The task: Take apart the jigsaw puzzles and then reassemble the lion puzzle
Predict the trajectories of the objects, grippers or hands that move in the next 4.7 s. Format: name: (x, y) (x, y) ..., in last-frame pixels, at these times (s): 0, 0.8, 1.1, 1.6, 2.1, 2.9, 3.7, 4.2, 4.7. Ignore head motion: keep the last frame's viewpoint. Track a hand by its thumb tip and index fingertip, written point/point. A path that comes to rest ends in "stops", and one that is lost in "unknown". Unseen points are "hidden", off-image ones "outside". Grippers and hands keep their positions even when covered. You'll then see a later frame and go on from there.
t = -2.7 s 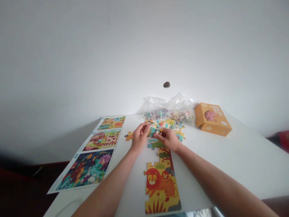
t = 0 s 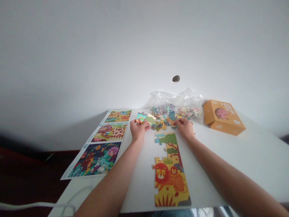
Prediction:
light blue and yellow puzzle piece: (172, 116) (171, 116) (171, 115) (168, 117) (163, 120) (141, 121) (138, 121) stops
left hand: (148, 120)/(140, 121) (148, 120)/(143, 120) (147, 120)/(145, 118) (154, 121)/(150, 112) (158, 124)/(157, 115) (136, 122)/(137, 119) (158, 131)/(161, 127) (157, 130)/(158, 124) (156, 130)/(158, 125)
right hand: (176, 120)/(174, 124) (176, 120)/(174, 124) (175, 120)/(173, 121) (171, 121)/(172, 122) (167, 126)/(167, 119) (192, 116)/(190, 114) (173, 127)/(172, 122) (178, 119)/(180, 115) (191, 123)/(188, 120)

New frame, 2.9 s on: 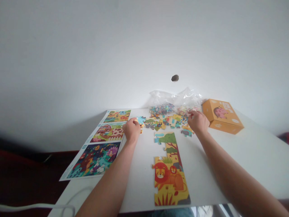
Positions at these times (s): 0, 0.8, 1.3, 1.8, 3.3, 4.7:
left hand: (136, 122)/(137, 118) (158, 131)/(160, 126) (156, 129)/(157, 123) (156, 129)/(158, 124) (156, 129)/(157, 124) (159, 127)/(159, 119)
right hand: (192, 116)/(189, 113) (172, 127)/(172, 121) (178, 118)/(180, 115) (190, 122)/(187, 120) (186, 111)/(186, 113) (181, 119)/(182, 115)

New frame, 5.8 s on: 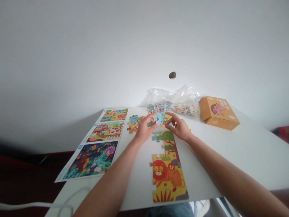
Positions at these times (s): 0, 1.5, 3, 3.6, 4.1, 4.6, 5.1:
blue elephant puzzle piece: (161, 119) (157, 123) (158, 128) (159, 144) (158, 145) stops
left hand: (157, 125)/(156, 113) (154, 131)/(153, 118) (153, 128)/(154, 122) (154, 140)/(157, 138) (155, 147)/(156, 141) (156, 150)/(156, 141) (155, 150)/(156, 141)
right hand: (167, 126)/(166, 113) (164, 132)/(163, 119) (165, 136)/(163, 123) (166, 153)/(164, 140) (165, 154)/(164, 141) (165, 154)/(164, 141) (168, 141)/(165, 138)

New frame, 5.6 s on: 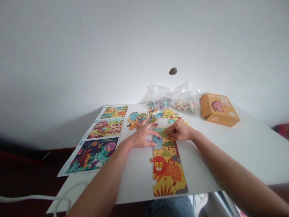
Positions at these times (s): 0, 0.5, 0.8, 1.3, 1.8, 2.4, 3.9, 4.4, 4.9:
left hand: (156, 146)/(160, 138) (156, 146)/(160, 139) (155, 144)/(159, 132) (155, 143)/(156, 139) (155, 144)/(157, 137) (155, 143)/(154, 138) (156, 140)/(157, 136) (158, 145)/(158, 135) (158, 141)/(157, 136)
right hand: (171, 135)/(165, 135) (169, 138)/(163, 138) (170, 137)/(163, 137) (170, 137)/(162, 138) (170, 138)/(162, 139) (170, 138)/(161, 137) (164, 143)/(161, 138) (169, 138)/(162, 136) (172, 140)/(162, 141)

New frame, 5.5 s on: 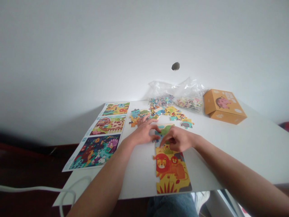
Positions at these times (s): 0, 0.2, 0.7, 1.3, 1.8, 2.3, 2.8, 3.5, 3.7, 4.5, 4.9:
blue elephant puzzle piece: (159, 142) (159, 142) (159, 142) (158, 136) (158, 136) (161, 137) stops
partly assembled lion puzzle: (171, 159) (171, 159) (171, 159) (171, 154) stops
left hand: (160, 139)/(159, 134) (159, 140)/(159, 133) (158, 140)/(159, 133) (159, 140)/(162, 130) (155, 136)/(163, 130) (160, 146)/(163, 129) (161, 145)/(164, 128) (161, 143)/(164, 128) (162, 143)/(164, 127) (159, 126)/(159, 117) (158, 124)/(157, 118)
right hand: (172, 147)/(163, 150) (172, 147)/(162, 150) (172, 142)/(163, 145) (169, 137)/(161, 136) (171, 140)/(161, 143) (191, 113)/(185, 112) (170, 130)/(168, 123) (165, 142)/(167, 144) (166, 135)/(168, 137) (167, 120)/(164, 119) (163, 123)/(161, 117)

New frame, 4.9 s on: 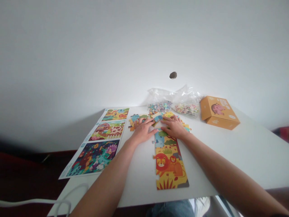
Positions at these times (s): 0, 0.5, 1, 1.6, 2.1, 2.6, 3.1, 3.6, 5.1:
light blue and yellow puzzle piece: (135, 118) (135, 118) (135, 118) (133, 120) (139, 115) (158, 120) (155, 118) (143, 118) hidden
left hand: (157, 130)/(156, 123) (149, 126)/(151, 122) (147, 124)/(149, 119) (139, 122)/(138, 120) (139, 119)/(136, 110) (156, 123)/(155, 116) (152, 121)/(151, 117) (139, 121)/(139, 119) (155, 126)/(153, 115)
right hand: (162, 128)/(160, 122) (164, 128)/(163, 123) (163, 127)/(162, 122) (167, 126)/(165, 123) (166, 124)/(164, 122) (162, 122)/(163, 126) (167, 121)/(165, 119) (173, 121)/(171, 118) (162, 129)/(163, 114)

